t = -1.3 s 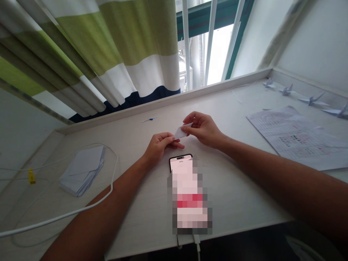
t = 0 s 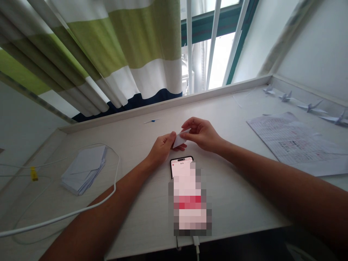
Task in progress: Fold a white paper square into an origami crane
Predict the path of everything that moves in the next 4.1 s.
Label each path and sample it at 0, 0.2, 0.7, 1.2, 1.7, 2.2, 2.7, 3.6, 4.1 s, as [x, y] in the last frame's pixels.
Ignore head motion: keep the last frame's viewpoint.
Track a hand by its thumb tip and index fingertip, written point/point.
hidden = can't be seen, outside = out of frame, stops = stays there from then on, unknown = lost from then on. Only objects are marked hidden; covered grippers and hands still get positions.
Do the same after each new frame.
partly folded white origami paper: [180, 139] [181, 141] [181, 140] [179, 140] [180, 135] [182, 132] [180, 135] [179, 133] [181, 131]
left hand: [178, 132]/[185, 141] [182, 136]/[184, 144] [182, 135]/[184, 144] [173, 129]/[183, 140] [180, 133]/[180, 141] [178, 132]/[180, 140] [176, 134]/[176, 142] [170, 128]/[174, 136] [172, 129]/[171, 130]
right hand: [181, 136]/[183, 129] [179, 138]/[182, 130] [179, 132]/[183, 138] [180, 129]/[184, 139] [181, 126]/[186, 136] [185, 122]/[187, 132] [181, 133]/[180, 133] [182, 138]/[176, 130] [184, 135]/[178, 128]

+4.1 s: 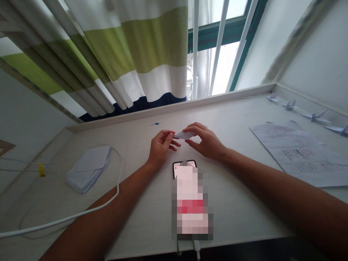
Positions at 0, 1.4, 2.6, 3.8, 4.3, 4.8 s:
partly folded white origami paper: [184, 135] [185, 148] [184, 145] [182, 148] stops
left hand: [176, 132]/[175, 133] [183, 140]/[183, 140] [180, 137]/[178, 137] [181, 137]/[179, 137] [182, 138]/[181, 139] [175, 132]/[178, 139]
right hand: [187, 139]/[182, 132] [182, 138]/[182, 140] [181, 140]/[181, 143] [179, 144]/[182, 146] stops

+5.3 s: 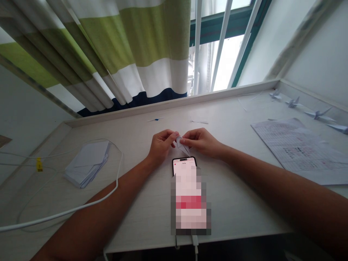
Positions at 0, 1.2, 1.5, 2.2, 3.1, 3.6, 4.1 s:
partly folded white origami paper: [182, 145] [184, 147] [180, 146] [181, 136] [179, 140] [183, 142] [183, 142]
left hand: [180, 132]/[179, 138] [180, 133]/[181, 138] [178, 129]/[181, 138] [174, 129]/[176, 132] [172, 140]/[174, 137] [184, 144]/[184, 145] [183, 144]/[184, 147]
right hand: [179, 141]/[181, 145] [180, 140]/[184, 145] [179, 144]/[181, 147] [181, 134]/[182, 138] [185, 140]/[181, 141] [186, 143]/[182, 145] [186, 143]/[183, 146]

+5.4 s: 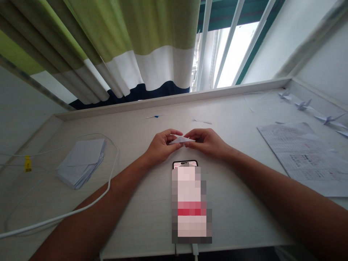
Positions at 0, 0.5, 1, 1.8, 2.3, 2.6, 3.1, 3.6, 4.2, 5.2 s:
left hand: [185, 144]/[183, 136] [184, 140]/[182, 135] [182, 137]/[179, 135] [179, 141]/[181, 141] [179, 141]/[181, 141] [179, 141]/[181, 141] [178, 141]/[180, 141] [179, 145]/[184, 144] [183, 143]/[184, 144] [182, 140]/[182, 139]
right hand: [183, 144]/[183, 140] [185, 142]/[185, 143] [186, 139]/[183, 136] [177, 160]/[178, 142] [177, 163]/[178, 142] [179, 164]/[178, 142] [186, 145]/[181, 142] [188, 144]/[183, 144] [188, 142]/[186, 145] [187, 140]/[187, 144]

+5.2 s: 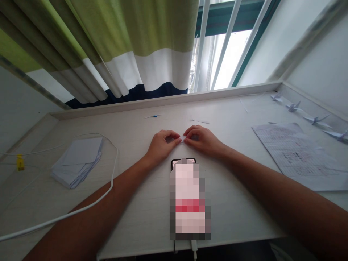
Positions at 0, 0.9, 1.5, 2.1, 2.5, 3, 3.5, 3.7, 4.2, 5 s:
left hand: [181, 139]/[180, 138] [180, 139]/[180, 137] [180, 140]/[181, 137] [179, 140]/[178, 139] [175, 136]/[175, 136] [182, 143]/[180, 142] [184, 145]/[183, 145] [184, 145]/[184, 144] [180, 141]/[183, 141] [185, 144]/[185, 145]
right hand: [185, 139]/[185, 143] [186, 138]/[185, 137] [185, 138]/[184, 138] [194, 138]/[184, 140] [187, 143]/[182, 138] [184, 143]/[186, 145] [185, 144]/[183, 141] stops

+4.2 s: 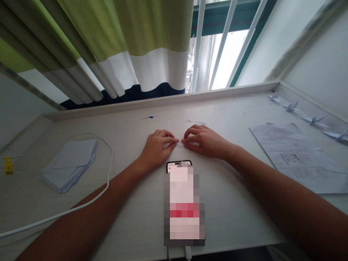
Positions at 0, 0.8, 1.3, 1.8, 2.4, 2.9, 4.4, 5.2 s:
right hand: [185, 144]/[181, 145] [183, 144]/[181, 147] [182, 141]/[181, 145] [183, 142]/[182, 145] [184, 141]/[182, 141] [184, 141]/[180, 141] stops

